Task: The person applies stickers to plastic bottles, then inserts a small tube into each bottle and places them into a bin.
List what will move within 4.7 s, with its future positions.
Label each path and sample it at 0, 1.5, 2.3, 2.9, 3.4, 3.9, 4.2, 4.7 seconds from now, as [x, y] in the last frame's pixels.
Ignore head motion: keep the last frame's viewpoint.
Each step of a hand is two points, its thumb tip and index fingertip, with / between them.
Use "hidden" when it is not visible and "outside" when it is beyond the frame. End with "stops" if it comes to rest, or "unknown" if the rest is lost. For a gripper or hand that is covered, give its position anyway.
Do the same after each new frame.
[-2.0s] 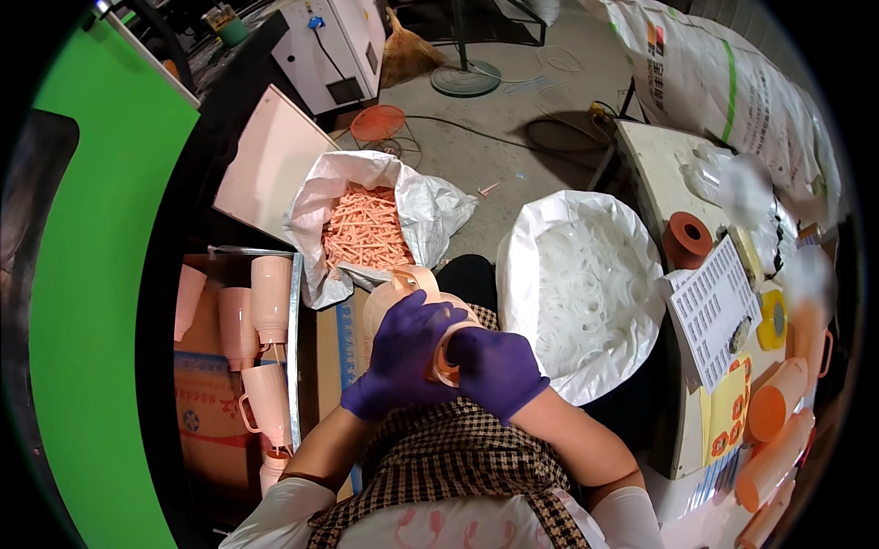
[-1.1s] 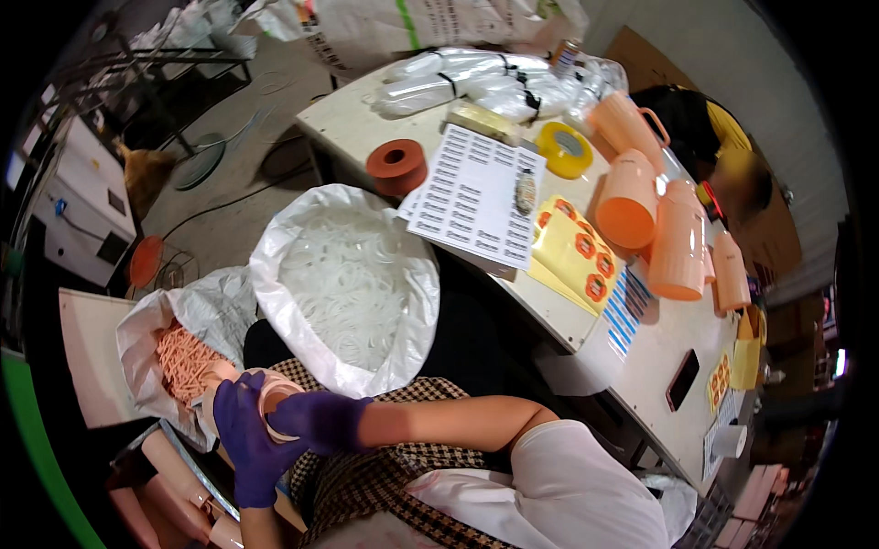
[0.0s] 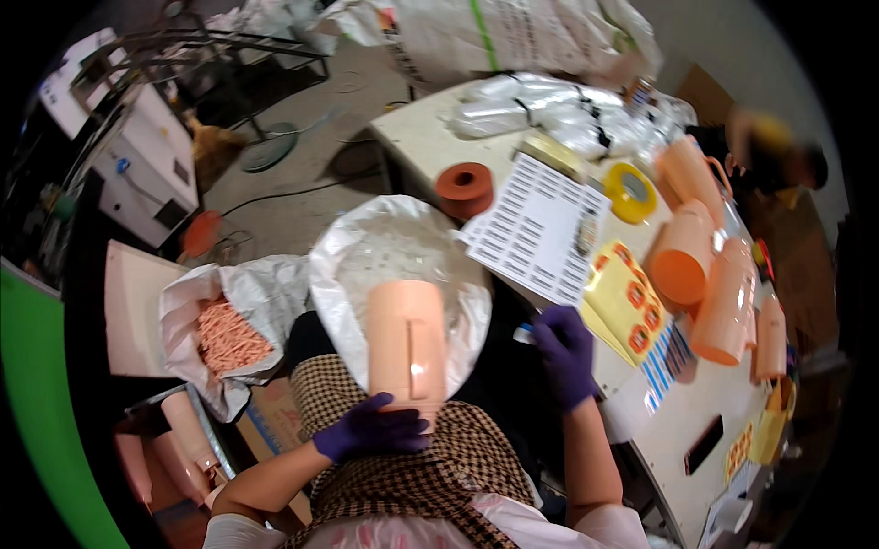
peach plastic bottle with handle: [407, 351] [490, 222] [389, 395] [387, 390] [375, 362] [373, 346] stops
small knife with wrapped handle: [586, 231] hidden [434, 380] [424, 380] hidden hidden hidden hidden
clear label with black text: hidden hidden [403, 373] [379, 379] [340, 337] hidden hidden hidden
left hand: [397, 435]/[418, 432] [508, 209]/[461, 188] [362, 301]/[366, 307] [356, 305]/[361, 316] [337, 296]/[348, 277] [597, 335]/[617, 311] [595, 327]/[613, 304] [397, 359]/[416, 358]
right hand: [532, 326]/[534, 325] [546, 216]/[547, 202] [438, 390]/[416, 369] [439, 394]/[399, 369] [641, 329]/[646, 314] [626, 324]/[629, 313] [643, 311]/[646, 303] [445, 379]/[435, 354]

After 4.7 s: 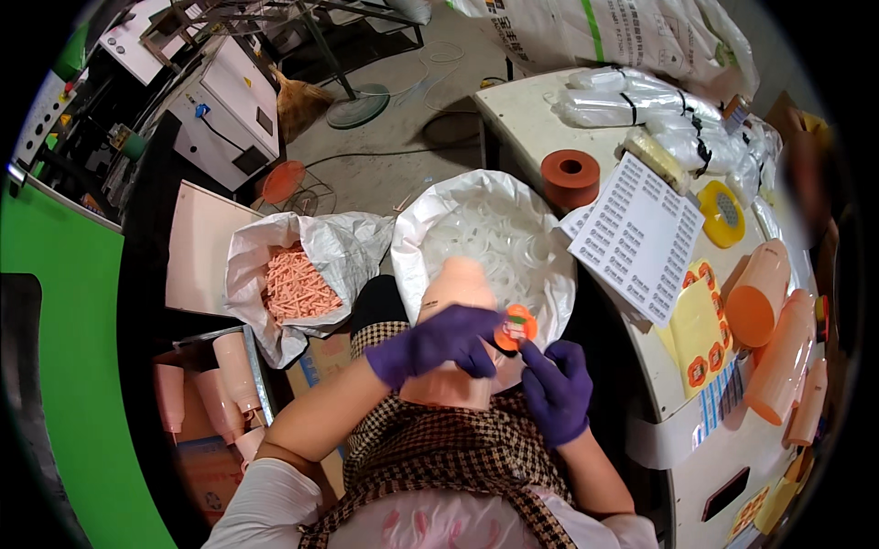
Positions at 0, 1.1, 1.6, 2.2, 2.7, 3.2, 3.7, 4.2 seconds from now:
peach plastic bottle with handle: [453, 329] [447, 340] [488, 337] hidden hidden hidden hidden hidden
peach plastic bottle with handle: [220, 404] [220, 404] [220, 404] [220, 404] [235, 393] [228, 372] [299, 381] [333, 369]
small knife with wrapped handle: hidden [488, 387] [544, 383] hidden hidden [547, 304] stops
orange flower sticker: [515, 329] [472, 338] [523, 323] hidden hidden hidden hidden hidden
left hand: [489, 339]/[507, 341] [470, 300]/[458, 292] [405, 278]/[426, 270] [315, 362]/[308, 353] [244, 430]/[234, 427] [236, 410]/[225, 403] [375, 387]/[343, 354] [390, 380]/[354, 351]
right hand: [528, 368]/[527, 341] [470, 418]/[483, 352] [521, 390]/[538, 347] [711, 294]/[726, 271] [582, 289]/[577, 263] [550, 313]/[538, 288] [382, 372]/[370, 342] [390, 397]/[365, 380]

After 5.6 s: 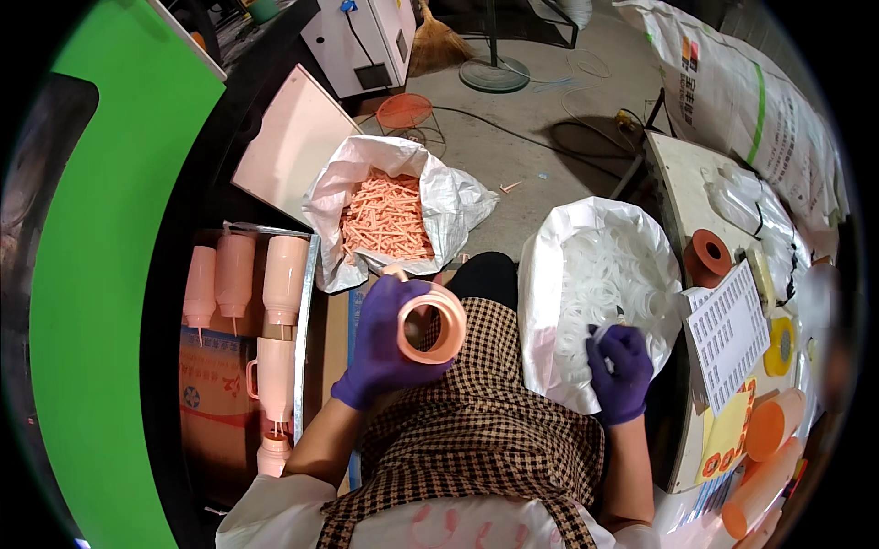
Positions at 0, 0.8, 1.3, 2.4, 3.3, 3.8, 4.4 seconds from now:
peach plastic bottle with handle: [420, 321] [468, 326] [571, 344] [555, 341] [534, 345] [767, 323] [607, 374]
left hand: [451, 354]/[432, 293] [499, 381]/[501, 317] [497, 428]/[510, 421] [504, 412]/[522, 428] [487, 352]/[470, 325] [748, 322]/[742, 290] [660, 279]/[661, 250]
right hand: [588, 349]/[592, 339] [465, 378]/[459, 361] [682, 509]/[695, 510] [595, 293]/[599, 299] [623, 352]/[636, 329] [719, 350]/[723, 341] [721, 395]/[734, 369]

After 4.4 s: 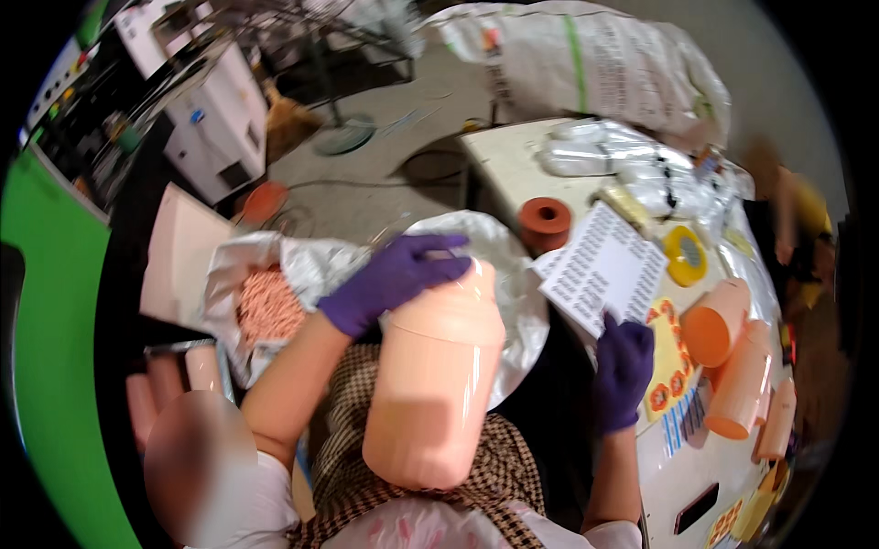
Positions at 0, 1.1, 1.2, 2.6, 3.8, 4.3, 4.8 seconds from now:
peach plastic bottle with handle: [434, 375] [398, 388] [400, 383] [457, 339] stops
small knife with wrapped handle: hidden [536, 395] [556, 390] hidden hidden hidden [585, 389]
orange flower sticker: hidden hidden hidden hidden [668, 385] [470, 334] [452, 334]
left hand: [462, 272]/[469, 245] [391, 301]/[403, 291] [385, 287]/[401, 288] [645, 400]/[667, 381] [615, 420]/[634, 400] [477, 319]/[466, 314] [441, 331]/[428, 308]
right hand: [611, 340]/[612, 311] [536, 413]/[541, 372] [552, 409]/[563, 367] [673, 395]/[678, 386] [658, 404]/[668, 388] [491, 364]/[484, 340] [570, 398]/[585, 359]

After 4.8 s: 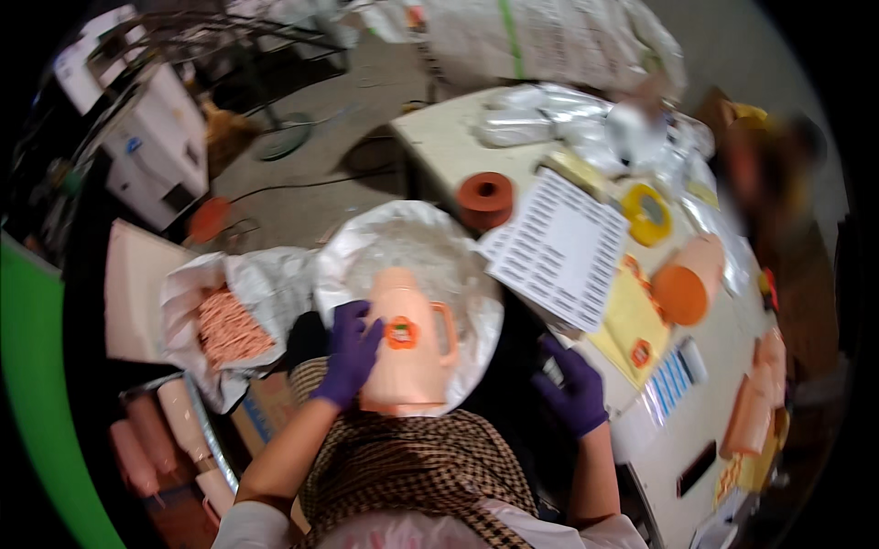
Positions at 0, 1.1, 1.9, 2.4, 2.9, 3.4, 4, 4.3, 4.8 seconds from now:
peach plastic bottle with handle: [405, 340] [704, 203] stops
peach plastic bottle with handle: [218, 497] [218, 497] [218, 497] [218, 497] [187, 494] [212, 443] [268, 418] [268, 406] [157, 353]
small knife with wrapped handle: [552, 371] [672, 346] stops
left hand: [389, 331]/[372, 309] [407, 424]/[412, 403] [320, 454]/[330, 434] [271, 540]/[277, 541] [209, 517]/[206, 520] [254, 447]/[226, 438] [315, 431]/[268, 398] [319, 417]/[282, 387] [189, 361]/[117, 352]
right hand: [537, 382]/[547, 340] [647, 358]/[608, 299] outside [393, 363]/[383, 327] [411, 364]/[404, 336] [347, 404]/[340, 378] [324, 452]/[292, 433] [322, 429]/[314, 414] [453, 289]/[448, 285]

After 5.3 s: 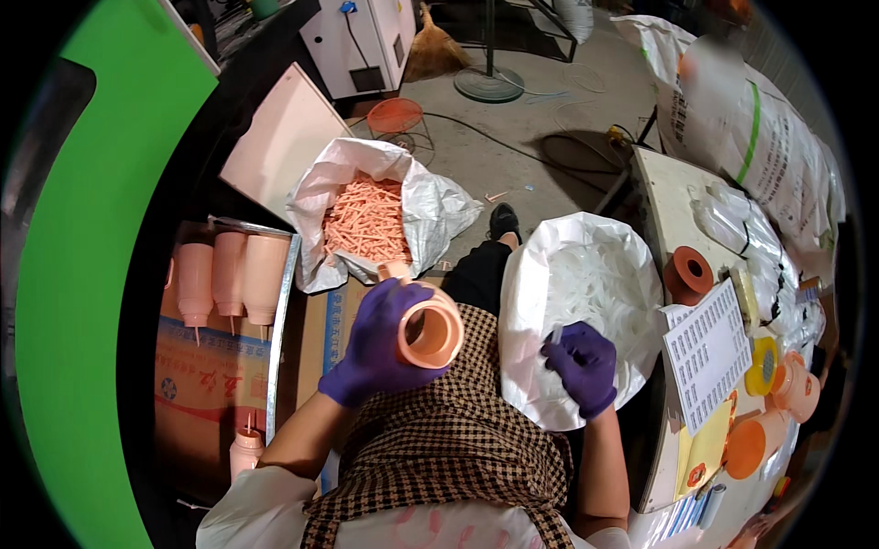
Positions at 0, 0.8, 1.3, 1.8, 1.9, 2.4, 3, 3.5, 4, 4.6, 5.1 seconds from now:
peach plastic bottle with handle: [420, 324] [463, 330] [556, 351] [550, 347] [550, 351] [546, 354] [571, 336] [696, 336] [707, 323] [694, 315] [553, 395]
small blue and white sticker: hidden hidden hidden hidden [649, 463] [577, 310] hidden hidden hidden hidden hidden
left hand: [445, 357]/[435, 297] [472, 373]/[476, 314] [481, 412]/[494, 422] [488, 414]/[516, 414] [493, 392]/[522, 409] [492, 429]/[508, 446] [490, 363]/[494, 336] [695, 372]/[701, 336] [730, 341]/[732, 313] [728, 315]/[719, 281] [603, 327]/[610, 301]
right hand: [547, 352]/[550, 355] [436, 381]/[440, 363] [666, 508]/[678, 508] [673, 503]/[678, 504] [655, 468]/[661, 468] [582, 307]/[587, 309] [718, 463]/[732, 459] [715, 437]/[732, 417] [693, 375]/[701, 367] [733, 371]/[732, 361] [598, 421]/[610, 401]

